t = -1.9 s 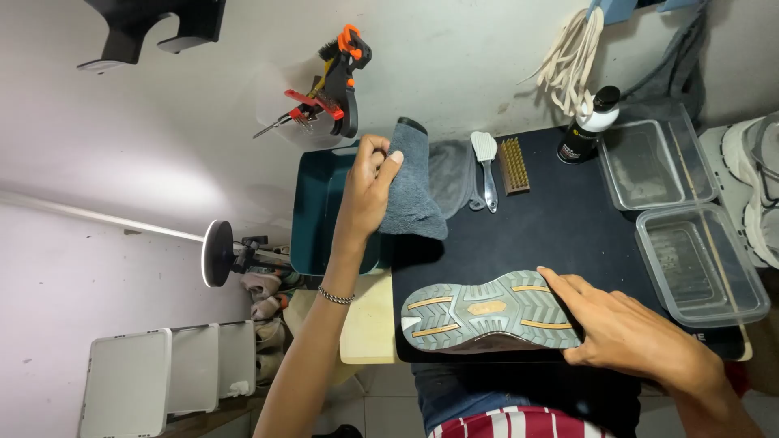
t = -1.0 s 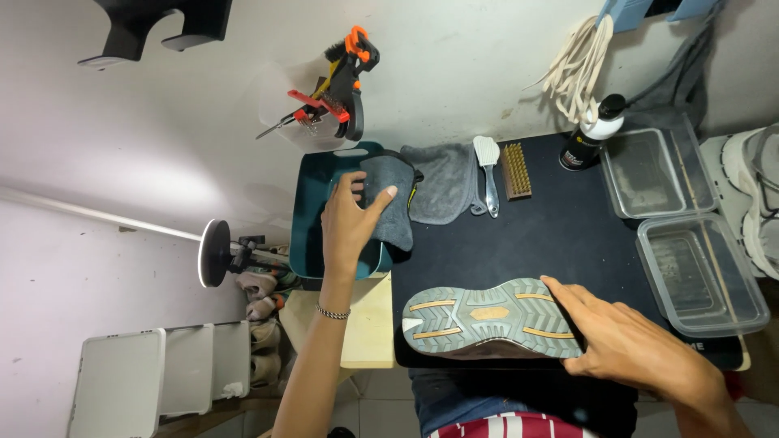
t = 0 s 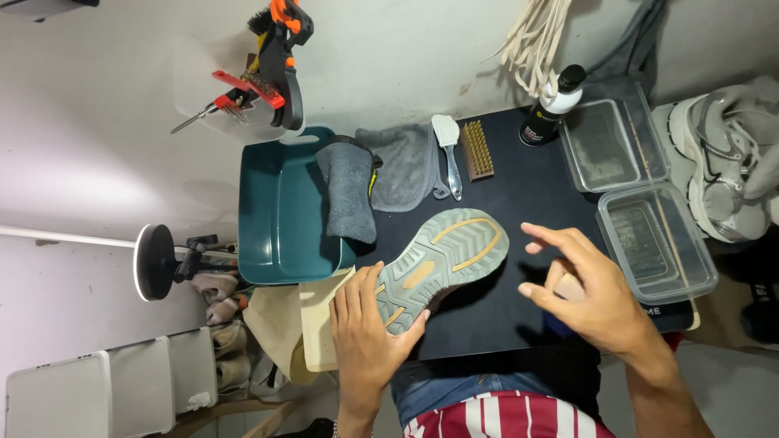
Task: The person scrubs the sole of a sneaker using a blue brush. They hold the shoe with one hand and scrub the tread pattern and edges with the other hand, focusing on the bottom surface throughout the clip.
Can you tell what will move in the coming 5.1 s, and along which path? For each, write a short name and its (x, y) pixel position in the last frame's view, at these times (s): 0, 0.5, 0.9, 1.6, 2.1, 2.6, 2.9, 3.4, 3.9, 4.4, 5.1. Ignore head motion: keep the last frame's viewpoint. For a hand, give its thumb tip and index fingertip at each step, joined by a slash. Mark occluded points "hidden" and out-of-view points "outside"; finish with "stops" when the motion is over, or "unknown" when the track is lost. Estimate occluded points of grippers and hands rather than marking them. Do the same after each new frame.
gray sneaker with orange-striped sole: (436, 262) (438, 259) (455, 257) (460, 248) (464, 251) stops
wooden brush with blue bristles: (561, 316) (538, 356) (503, 348) (504, 332) (533, 280) (539, 263) (531, 262) (643, 284) (631, 280) (683, 217) (611, 131)
left hand: (424, 309)/(379, 266) (428, 298)/(376, 254) (448, 312)/(391, 265) (433, 311)/(416, 277) (431, 308)/(412, 272) (437, 306)/(412, 271) (444, 294)/(412, 271) (452, 303)/(413, 273) (452, 292)/(411, 265) (455, 293)/(412, 266) (463, 302)/(404, 273)
right hand: (525, 290)/(523, 230) (492, 299)/(481, 294) (469, 299)/(457, 279) (492, 268)/(481, 259) (577, 216)/(551, 226) (524, 275)/(572, 233) (503, 295)/(566, 232) (702, 298)/(659, 225) (608, 284)/(657, 237) (714, 212)/(700, 171) (603, 146)/(608, 103)

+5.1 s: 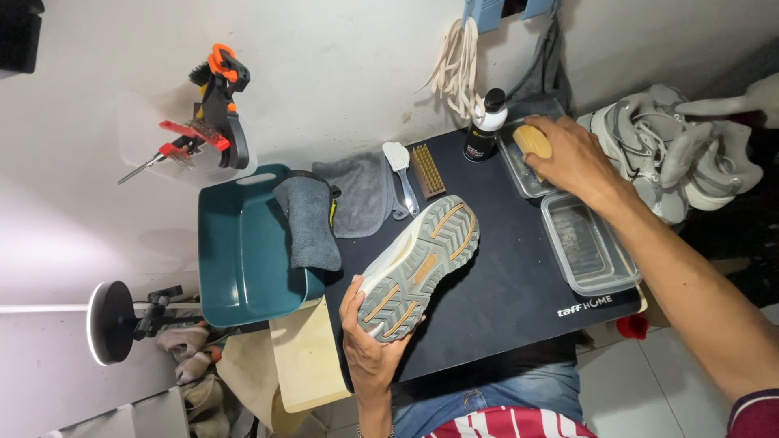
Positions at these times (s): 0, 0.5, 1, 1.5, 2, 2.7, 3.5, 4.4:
gray sneaker with orange-striped sole: (420, 268) (419, 262) (422, 251) (416, 262) (406, 263) (407, 257) (409, 257) (414, 239)
wooden brush with blue bristles: (532, 144) (552, 186) (398, 312) (456, 217) (429, 233) (429, 238) (440, 190) (393, 258)
left hand: (424, 316)/(361, 295) (413, 316)/(361, 288) (394, 310)/(362, 283) (413, 309)/(360, 282) (413, 309)/(354, 280) (413, 307)/(359, 279) (413, 307)/(362, 281) (406, 299)/(360, 271)
right hand: (527, 157)/(525, 120) (560, 179)/(563, 147) (395, 323)/(382, 285) (465, 218)/(462, 182) (418, 243)/(416, 210) (414, 255)/(407, 233) (437, 192)/(437, 165) (382, 277)/(376, 245)

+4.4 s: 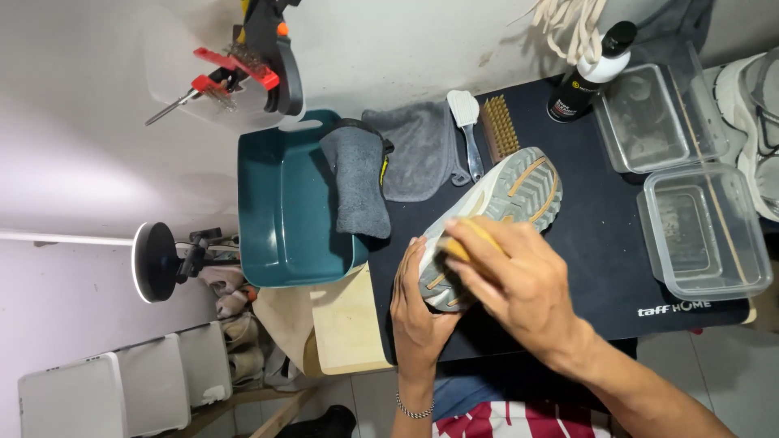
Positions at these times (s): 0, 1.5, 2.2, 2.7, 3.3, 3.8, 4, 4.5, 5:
gray sneaker with orange-striped sole: (489, 217) (485, 230) (494, 226) (497, 227) (492, 237) (471, 260) stops
wooden brush with blue bristles: (470, 241) (446, 310) (474, 308) (475, 291) (622, 206) (691, 93) (670, 96) (721, 91) (739, 84)
left hand: (471, 284)/(422, 248) (438, 279)/(415, 246) (464, 282)/(428, 254) (468, 297)/(434, 255) (485, 297)/(430, 262) (456, 317)/(407, 288) (458, 317)/(413, 290) stops
right hand: (453, 262)/(452, 224) (442, 327)/(422, 316) (466, 322)/(469, 273) (464, 304)/(477, 265) (610, 194)/(660, 154) (661, 109)/(727, 46) (647, 116)/(685, 65) (690, 91)/outside (701, 88)/outside

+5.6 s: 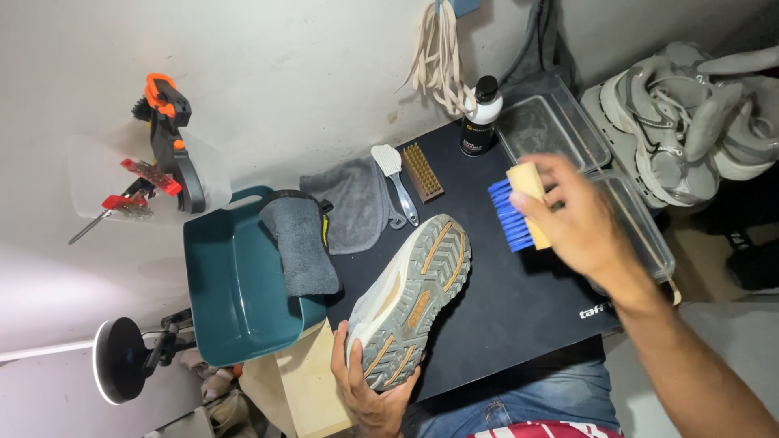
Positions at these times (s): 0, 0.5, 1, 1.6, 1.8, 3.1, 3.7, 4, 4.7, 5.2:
wooden brush with blue bristles: (521, 209) (465, 253) (472, 253) (484, 243) (486, 222) (486, 227) (485, 246) (471, 262) (479, 281) (473, 276)
left hand: (421, 354)/(357, 344) (420, 357)/(364, 346) (410, 357)/(350, 345) (401, 356)/(338, 337) (405, 360)/(348, 341) (412, 362)/(352, 342) (413, 355)/(348, 339) (408, 349)/(343, 337) (418, 354)/(344, 335) (419, 354)/(345, 336)
right hand: (518, 200)/(525, 162) (458, 253)/(466, 222) (464, 244)/(465, 217) (488, 231)/(482, 203) (485, 213)/(482, 181) (480, 222)/(489, 189) (480, 239)/(490, 209) (467, 261)/(476, 233) (474, 276)/(487, 251) (465, 276)/(470, 250)

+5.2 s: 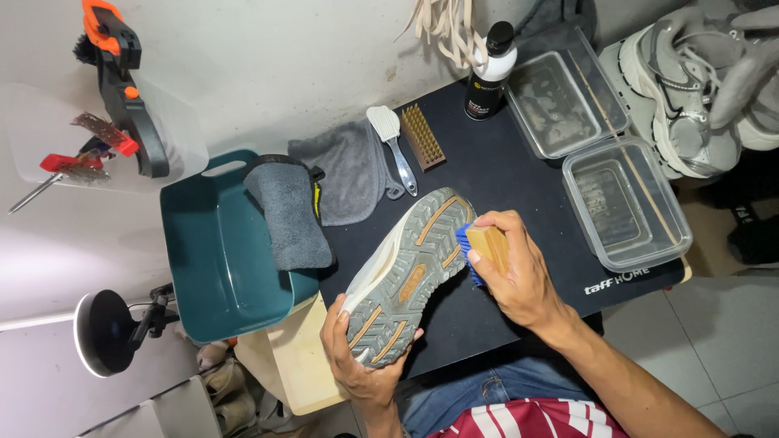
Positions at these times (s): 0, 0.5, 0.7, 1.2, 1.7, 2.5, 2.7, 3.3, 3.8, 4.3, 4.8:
gray sneaker with orange-striped sole: (405, 277) (402, 277) (404, 279) (404, 279) (397, 280) (398, 276) (391, 286) (389, 280) (382, 255) (397, 266) (389, 264)
wooden brush with blue bristles: (483, 252) (477, 246) (486, 242) (476, 252) (452, 252) (409, 330) (485, 239) (432, 230) (389, 292) (426, 264) (414, 351)
left hand: (423, 332)/(346, 315) (422, 332)/(343, 319) (422, 332)/(347, 321) (424, 333)/(345, 320) (423, 339)/(334, 320) (406, 339)/(328, 326) (403, 345)/(321, 323) (415, 338)/(327, 320) (410, 319)/(342, 311) (422, 321)/(353, 306) (402, 329)/(361, 321)
right hand: (475, 252)/(481, 224) (467, 245)/(469, 217) (476, 234)/(478, 205) (463, 260)/(461, 231) (438, 259)/(430, 232) (400, 338)/(378, 314) (481, 226)/(473, 197) (418, 224)/(417, 198) (372, 294)/(365, 266) (409, 256)/(406, 228) (402, 353)/(402, 325)

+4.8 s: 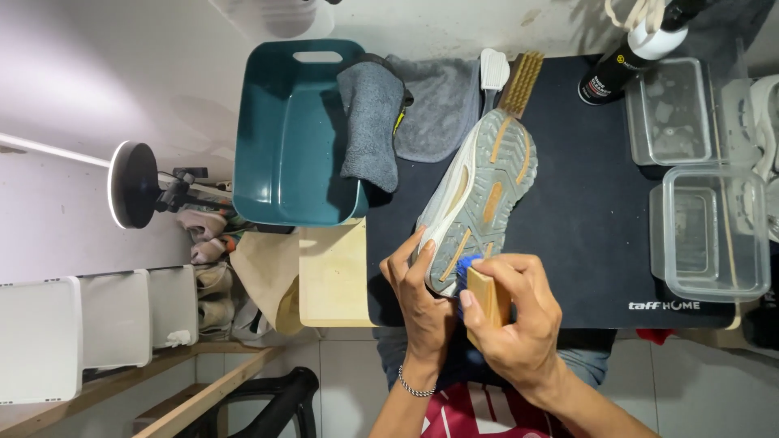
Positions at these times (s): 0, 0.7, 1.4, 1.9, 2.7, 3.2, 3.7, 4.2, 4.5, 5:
gray sneaker with orange-striped sole: (480, 203) (482, 206) (493, 202) (489, 207) (473, 221) (478, 226) (476, 214) (512, 206) (520, 204) (519, 194)
wooden brush with blue bristles: (483, 292) (514, 280) (478, 307) (541, 248) (525, 257) (539, 255) (551, 237) (607, 213) (611, 221) (601, 241)
left hand: (466, 272)/(431, 249) (483, 266)/(442, 256) (462, 275)/(449, 254) (495, 275)/(443, 255) (477, 285)/(439, 280) (477, 292)/(451, 289) (442, 276)/(407, 224) (464, 241)/(440, 172) (459, 247)/(464, 164) (454, 232)/(474, 165)
right hand: (468, 291)/(480, 264) (506, 266)/(520, 238) (458, 307)/(464, 277) (530, 229)/(533, 202) (512, 239)/(514, 218) (528, 233)/(529, 213) (549, 218)/(555, 193) (595, 195)/(624, 171) (593, 209)/(616, 178) (596, 225)/(613, 200)

